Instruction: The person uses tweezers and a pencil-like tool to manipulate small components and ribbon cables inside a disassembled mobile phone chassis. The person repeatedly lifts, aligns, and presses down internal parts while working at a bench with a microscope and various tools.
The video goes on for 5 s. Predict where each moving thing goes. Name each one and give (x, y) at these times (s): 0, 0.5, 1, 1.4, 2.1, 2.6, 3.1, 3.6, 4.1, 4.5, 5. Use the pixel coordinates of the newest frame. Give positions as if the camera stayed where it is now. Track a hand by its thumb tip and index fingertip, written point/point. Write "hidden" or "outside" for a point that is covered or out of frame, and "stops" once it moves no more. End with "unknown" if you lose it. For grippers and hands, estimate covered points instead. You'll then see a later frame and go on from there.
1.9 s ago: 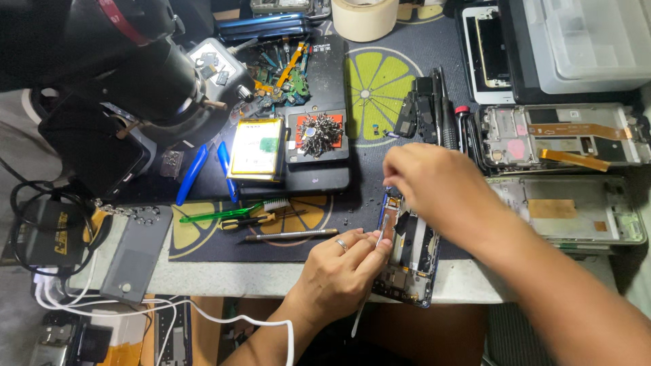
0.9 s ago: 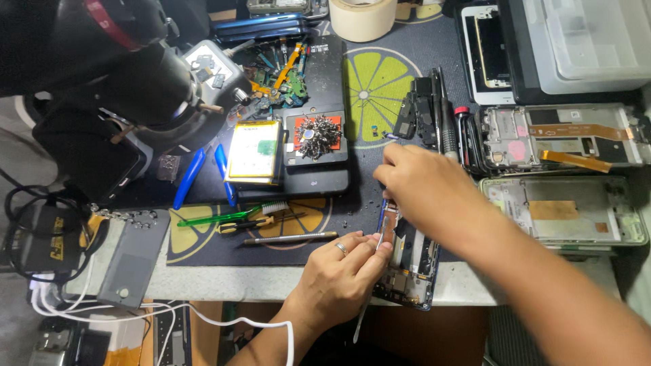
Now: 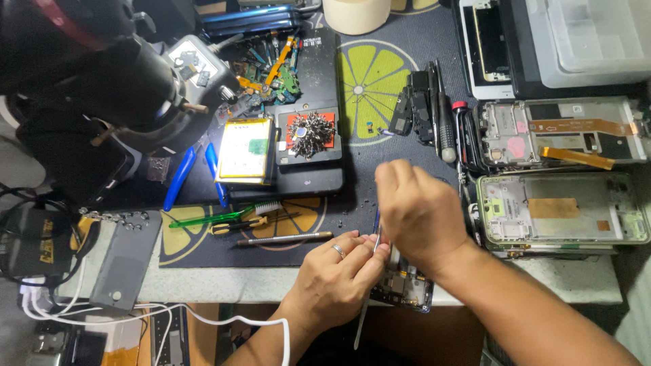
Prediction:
blue disassembled phone chassis: (408, 244) (408, 244) (408, 244) (408, 247) (416, 250) (416, 254) (416, 257) (409, 266) stops
metal tweezers: (369, 286) (369, 285) (369, 288) (353, 273) (380, 269) (383, 271) (378, 275) (377, 281) (378, 276) (368, 266) (372, 281)
left hand: (377, 265)/(383, 245) (375, 266)/(384, 243) (375, 268)/(384, 243) (367, 247)/(368, 228) (387, 243)/(384, 224) (387, 236)/(386, 224) (387, 247)/(384, 232) (386, 249)/(383, 242) (389, 243)/(385, 236) (387, 227)/(382, 226) (381, 258)/(385, 241)
right hand: (392, 190)/(391, 187) (370, 192)/(366, 189) (394, 183)/(386, 172) (401, 213)/(403, 176) (408, 223)/(400, 181) (405, 224)/(396, 186) (404, 229)/(398, 187) (403, 238)/(408, 202) (405, 240)/(409, 204) (401, 240)/(405, 201) (395, 235)/(406, 195)

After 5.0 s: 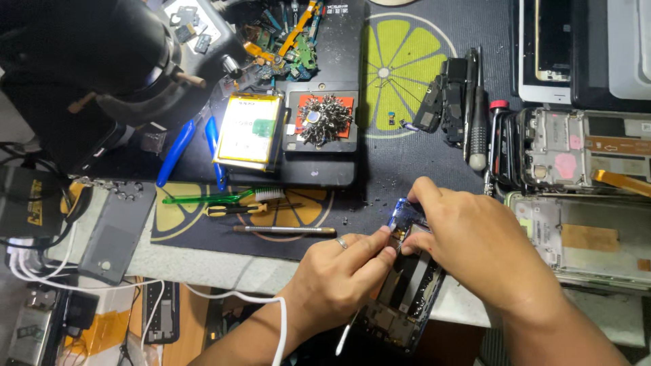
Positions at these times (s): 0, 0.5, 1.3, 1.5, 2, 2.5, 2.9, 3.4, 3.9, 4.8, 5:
metal tweezers: (366, 291) (368, 281) (369, 280) (369, 276) (364, 268) (363, 265) (358, 257) (357, 268) (367, 275) (371, 277) (355, 261)
left hand: (380, 266)/(387, 249) (383, 255)/(389, 240) (384, 254)/(389, 240) (387, 250)/(387, 242) (389, 229)/(387, 221) (390, 229)/(380, 232) (385, 234)/(380, 231) (376, 251)/(382, 239) (379, 268)/(382, 253) (387, 255)/(381, 257) (389, 244)/(369, 246)

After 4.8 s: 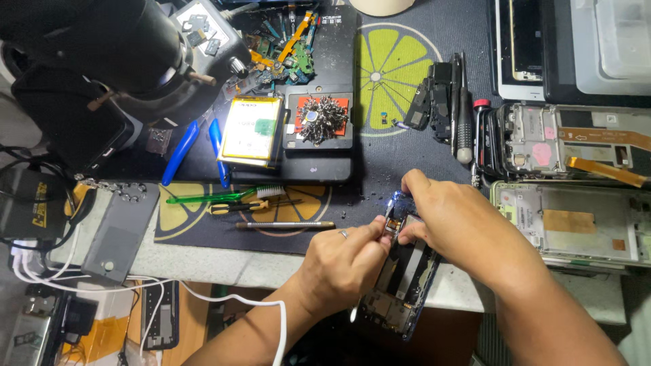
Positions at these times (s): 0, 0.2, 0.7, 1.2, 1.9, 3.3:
metal tweezers: (371, 261) (356, 247) (355, 260) (367, 265) (370, 269) (365, 280)
left hand: (385, 241)/(380, 242) (387, 230)/(369, 232) (382, 239)/(371, 238) (383, 234)/(372, 244) (381, 250)/(372, 256) (378, 254)/(369, 261)

